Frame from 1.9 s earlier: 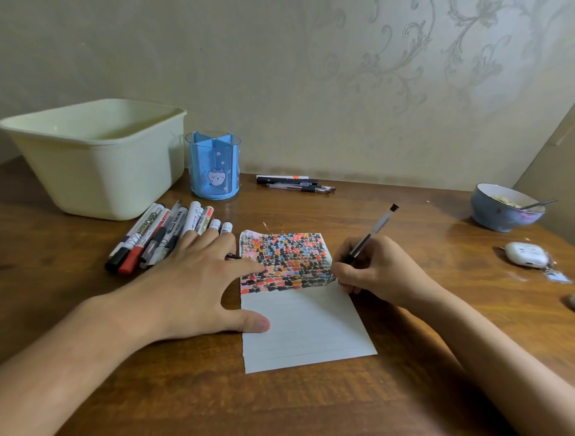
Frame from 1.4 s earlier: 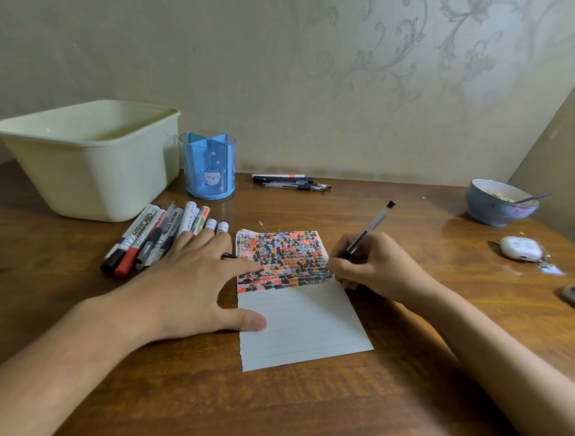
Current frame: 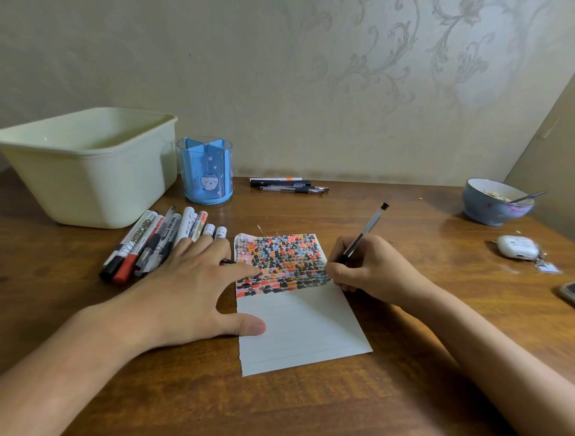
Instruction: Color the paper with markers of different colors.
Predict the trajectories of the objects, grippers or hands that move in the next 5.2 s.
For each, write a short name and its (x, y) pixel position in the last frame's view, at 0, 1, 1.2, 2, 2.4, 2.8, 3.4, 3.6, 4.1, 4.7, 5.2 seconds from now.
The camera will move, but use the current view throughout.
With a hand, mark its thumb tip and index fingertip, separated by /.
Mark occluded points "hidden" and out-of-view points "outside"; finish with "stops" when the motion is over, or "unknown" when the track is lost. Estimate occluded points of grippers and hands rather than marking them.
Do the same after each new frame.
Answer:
clear gel pen with black grip: (358, 241) (352, 238) (338, 241) (314, 245) (301, 258) (292, 262) (217, 231) (161, 222) hidden hidden hidden
left hand: (271, 326)/(269, 258) (235, 259)/(272, 244) (234, 253)/(257, 239) (249, 267)/(262, 251) (251, 268)/(267, 243) (253, 265)/(256, 265) (224, 240)/(242, 235) (165, 213)/(170, 222) (172, 212)/(185, 191) (262, 321)/(261, 251) (250, 323)/(258, 253)
right hand: (327, 265)/(330, 271) (329, 237)/(323, 246) (322, 246)/(319, 248) (324, 237)/(313, 242) (313, 259)/(300, 255) (307, 262)/(293, 256) (311, 265)/(305, 227) (310, 273)/(301, 253) (317, 259)/(302, 241) (326, 233)/(319, 210) (305, 196)/(305, 182)

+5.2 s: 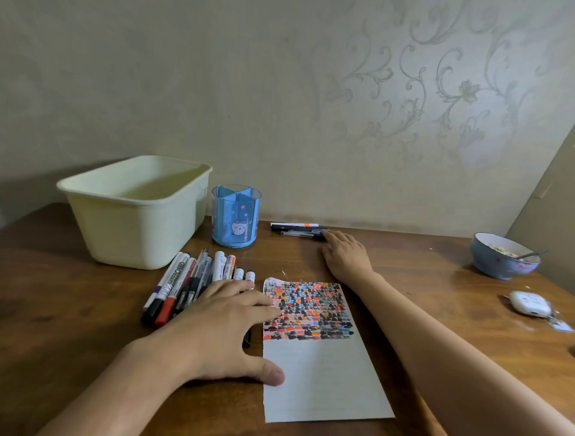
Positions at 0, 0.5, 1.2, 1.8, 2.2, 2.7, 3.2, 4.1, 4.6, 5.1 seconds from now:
clear gel pen with black grip: (304, 235) (306, 242) (368, 273) (354, 314) (352, 324) (365, 329) (393, 295) (379, 291) stops
left hand: (290, 375)/(289, 301) (288, 377)/(287, 302) (296, 382)/(290, 302) (326, 336)/(313, 310) (318, 331)/(303, 338) (325, 342)/(300, 351) (298, 306)/(304, 303) (313, 394)/(300, 313) (314, 395)/(302, 316) (316, 397)/(302, 317)
right hand: (324, 243)/(323, 229) (321, 245)/(323, 238) (344, 285)/(350, 286) (334, 310)/(319, 320) (329, 311)/(315, 332) (347, 318)/(323, 337) (367, 291)/(349, 297) (358, 318)/(356, 321) stops

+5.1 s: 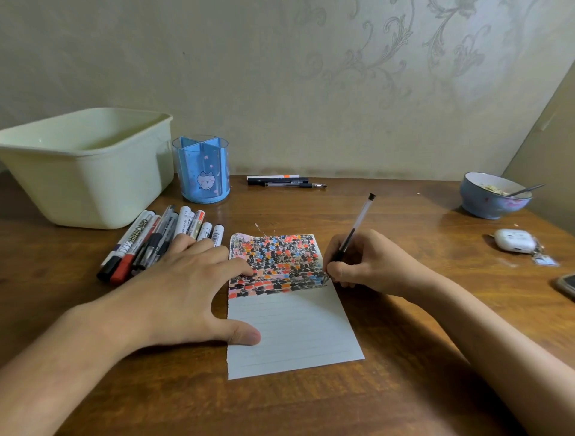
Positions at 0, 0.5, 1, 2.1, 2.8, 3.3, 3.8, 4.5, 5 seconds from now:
clear gel pen with black grip: (349, 236) (350, 237) (350, 237) (345, 235) (316, 246) (299, 256) (295, 256) (218, 244) (161, 222)
left hand: (270, 339)/(267, 266) (270, 337)/(267, 265) (269, 337)/(266, 264) (279, 307)/(270, 251) (253, 263)/(257, 256) (257, 268)/(261, 258) (251, 268)/(261, 258) (236, 251)/(253, 211) (170, 221)/(176, 228)
right hand: (326, 266)/(326, 268) (328, 265)/(327, 269) (326, 264)/(327, 269) (316, 251)/(311, 253) (309, 238)/(311, 245) (305, 259)/(301, 260) (296, 256)/(289, 257) (303, 254)/(294, 244) (299, 259)/(291, 253)

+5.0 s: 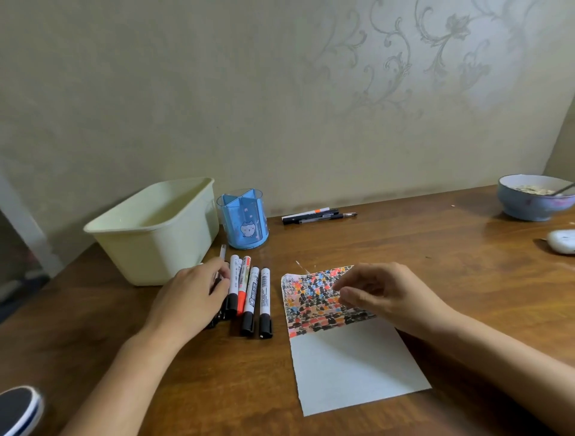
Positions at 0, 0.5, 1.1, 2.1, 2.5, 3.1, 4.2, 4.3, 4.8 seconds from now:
clear gel pen with black grip and end plug: (327, 218) (327, 218) (327, 218) (332, 234) (376, 241) (369, 291) (394, 277) (394, 278) (367, 290)
left hand: (226, 272)/(231, 277) (313, 322)/(303, 280) (316, 363)/(305, 287) (314, 363)/(304, 287) (318, 364)/(307, 284) (328, 322)/(326, 311) (305, 317)/(301, 292) (313, 343)/(307, 293) (347, 359)/(322, 304)
right hand: (342, 292)/(334, 287) (356, 280)/(349, 274) (346, 240)/(349, 219) (350, 232)/(342, 228) (359, 266)/(361, 264) (337, 284)/(333, 302) (364, 293)/(359, 288) (363, 295)/(358, 289) (335, 317)/(331, 315)

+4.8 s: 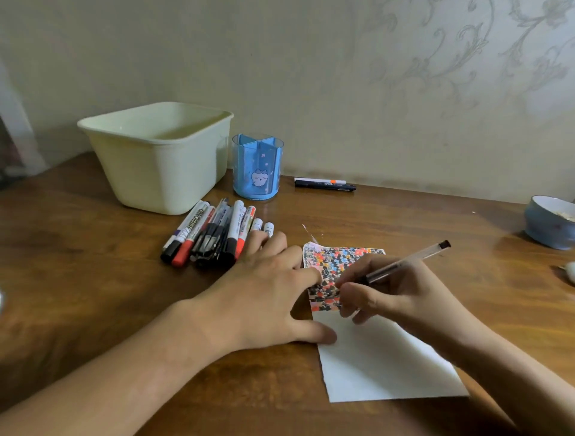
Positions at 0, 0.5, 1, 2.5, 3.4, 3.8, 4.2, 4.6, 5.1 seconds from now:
clear gel pen with black grip and end plug: (394, 267) (370, 276) (369, 277) (370, 277) (370, 279) (372, 274) (370, 280) (375, 274) (396, 259)
right hand: (344, 288)/(339, 286) (333, 304)/(330, 307) (330, 306)/(329, 309) (330, 304)/(329, 307) (329, 305)/(328, 309) (332, 304)/(332, 306) (331, 307)/(329, 309) (335, 304)/(333, 305) (345, 275)/(353, 272)

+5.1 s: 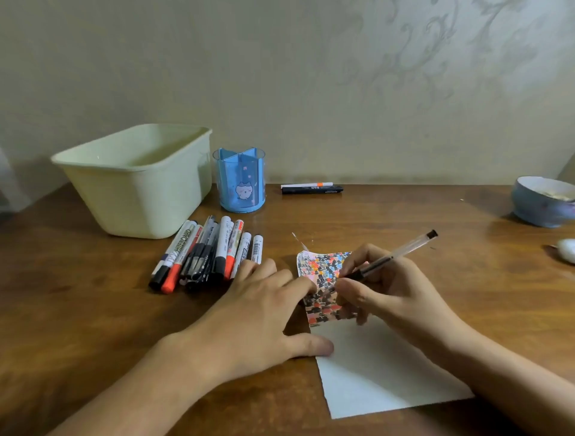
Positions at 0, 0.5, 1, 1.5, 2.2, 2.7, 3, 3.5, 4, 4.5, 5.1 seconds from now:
clear gel pen with black grip and end plug: (383, 262) (377, 258) (372, 261) (365, 267) (354, 273) (226, 225) (191, 230) hidden hidden hidden hidden
left hand: (342, 338)/(324, 278) (302, 273)/(327, 244) (304, 279)/(313, 269) (310, 283)/(314, 275) (307, 281)/(305, 289) (238, 227)/(254, 199) (197, 223)/(204, 219) (206, 219)/(210, 206) (324, 342)/(313, 256) (314, 346)/(311, 257) (313, 348)/(311, 258)
right hand: (335, 283)/(343, 279) (357, 258)/(356, 265) (360, 256)/(358, 262) (351, 266)/(348, 271) (341, 279)/(344, 281) (346, 300)/(335, 258) (333, 316)/(319, 277) (321, 292)/(312, 257) (331, 212)/(333, 191) (326, 198)/(325, 180) (336, 198)/(329, 196)

